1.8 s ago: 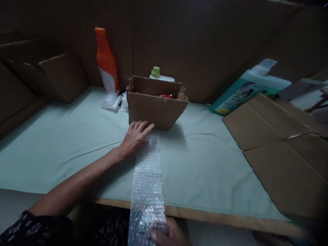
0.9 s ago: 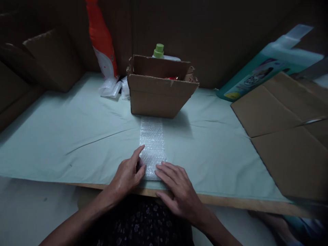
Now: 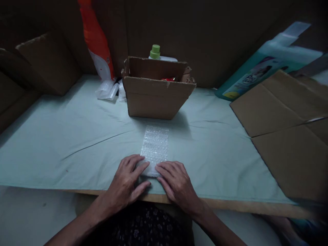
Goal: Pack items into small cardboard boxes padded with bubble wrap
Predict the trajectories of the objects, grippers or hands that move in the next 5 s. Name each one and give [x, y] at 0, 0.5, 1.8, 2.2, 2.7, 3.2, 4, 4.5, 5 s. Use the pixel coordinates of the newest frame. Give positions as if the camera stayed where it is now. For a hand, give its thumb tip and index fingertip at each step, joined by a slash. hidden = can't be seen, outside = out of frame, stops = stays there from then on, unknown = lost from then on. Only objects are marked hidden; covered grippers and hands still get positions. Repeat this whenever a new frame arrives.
small cardboard box with clear cracker packet: [156, 90] [156, 90] [156, 90] [161, 92] [154, 132] [153, 119] [202, 128] [258, 114] [270, 108]
bubble wrap strip: [154, 150] [154, 154] [163, 165] [181, 157] [180, 146] [177, 131] [237, 135] hidden hidden
left hand: [145, 176]/[150, 162] [144, 160]/[144, 148] [163, 170]/[162, 164] [144, 88]/[150, 85] [120, 147]/[132, 147] [119, 140]/[121, 124] [169, 138]/[164, 117] unknown
right hand: [160, 177]/[154, 171] [159, 174]/[156, 165] [168, 167]/[165, 160] [192, 154]/[190, 155] unknown

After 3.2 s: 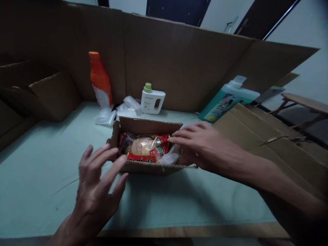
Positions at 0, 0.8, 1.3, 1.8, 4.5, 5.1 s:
small cardboard box with clear cracker packet: [150, 149] [185, 151] [222, 137] [229, 132] [227, 127] [227, 127]
bubble wrap strip: [170, 158] [216, 157] hidden hidden hidden hidden
bubble wrap strip: [105, 118] [105, 118] [105, 118] hidden [106, 114] [150, 115]
left hand: [120, 171]/[125, 158] [163, 163]/[157, 142] unknown
right hand: [180, 149]/[176, 146] [209, 174]/[207, 170] [230, 162]/[236, 154] [224, 161]/[229, 151] [116, 115]/[106, 112] [172, 112]/[174, 114]

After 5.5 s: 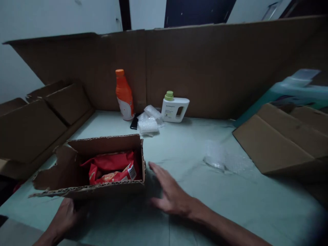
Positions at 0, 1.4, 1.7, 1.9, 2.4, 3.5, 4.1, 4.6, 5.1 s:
small cardboard box with red snack bag: [97, 172] [174, 142] [172, 141] [173, 132] [174, 139] [174, 139] [174, 139] [167, 130] [168, 124]
bubble wrap strip: [225, 157] [225, 157] [225, 157] [225, 157] [227, 164] [164, 207] [162, 215] stops
left hand: [88, 197]/[87, 196] [143, 159]/[141, 156] [144, 162]/[141, 156] unknown
right hand: [149, 202]/[148, 163] [188, 157]/[187, 146] [188, 159]/[187, 151] [187, 158]/[188, 145] [224, 157]/[215, 152] [190, 152]/[183, 150] [186, 191]/[175, 178] [182, 143]/[184, 131] [186, 146]/[188, 138]

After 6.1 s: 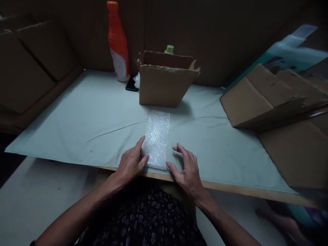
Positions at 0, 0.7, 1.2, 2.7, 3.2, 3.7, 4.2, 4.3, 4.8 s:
small cardboard box with red snack bag: [165, 80] [165, 80] [165, 80] [171, 75] [176, 96] [167, 92] [171, 95] [171, 93] [159, 105]
bubble wrap strip: [157, 140] [155, 141] [152, 142] [194, 113] [187, 72] [142, 103] [148, 94] [149, 91] [142, 101]
left hand: [145, 156]/[145, 137] [147, 154]/[151, 146] [146, 153]/[151, 143] [152, 80]/[152, 63] [141, 115]/[149, 112] [138, 119]/[148, 111] [142, 125]/[131, 104] [138, 127]/[126, 107] [141, 127]/[133, 112]
right hand: [168, 162]/[172, 146] [173, 160]/[169, 153] [164, 157]/[160, 149] [203, 115]/[197, 112] [201, 66]/[190, 67] [140, 103]/[141, 102] unknown

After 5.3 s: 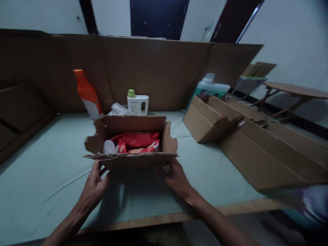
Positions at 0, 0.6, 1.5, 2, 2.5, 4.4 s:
small cardboard box with red snack bag: [132, 145] [257, 182] [211, 146] stops
small cardboard box with white carton: [8, 137] [8, 137] [8, 137] [8, 137] outside [83, 159]
bubble wrap strip: [109, 147] [213, 153] hidden hidden hidden hidden
left hand: [116, 168]/[113, 157] [196, 166]/[198, 153] [171, 215]/[175, 200] outside outside [60, 185]/[63, 183]
right hand: [158, 164]/[159, 157] [252, 219]/[255, 212] unknown

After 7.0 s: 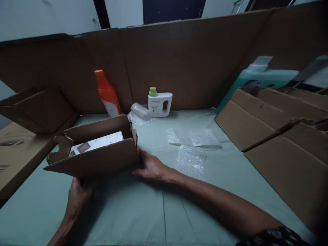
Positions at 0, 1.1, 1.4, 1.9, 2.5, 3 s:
small cardboard box with white carton: [97, 150] [146, 120] stops
bubble wrap strip: [191, 162] [191, 162] [191, 162] [180, 189] [173, 204] [168, 195]
bubble wrap sheet: [194, 137] [200, 135] [192, 136] [196, 137] [196, 137] [226, 138]
left hand: [96, 177]/[88, 173] [133, 144]/[126, 133] [170, 181]/[168, 161] [152, 209]/[167, 198] [152, 232]/[165, 230] [146, 219]/[152, 220]
right hand: [134, 173]/[132, 152] [180, 140]/[173, 137] [204, 150]/[197, 142] [197, 157]/[191, 152] [184, 144]/[181, 139] [236, 139]/[229, 136]

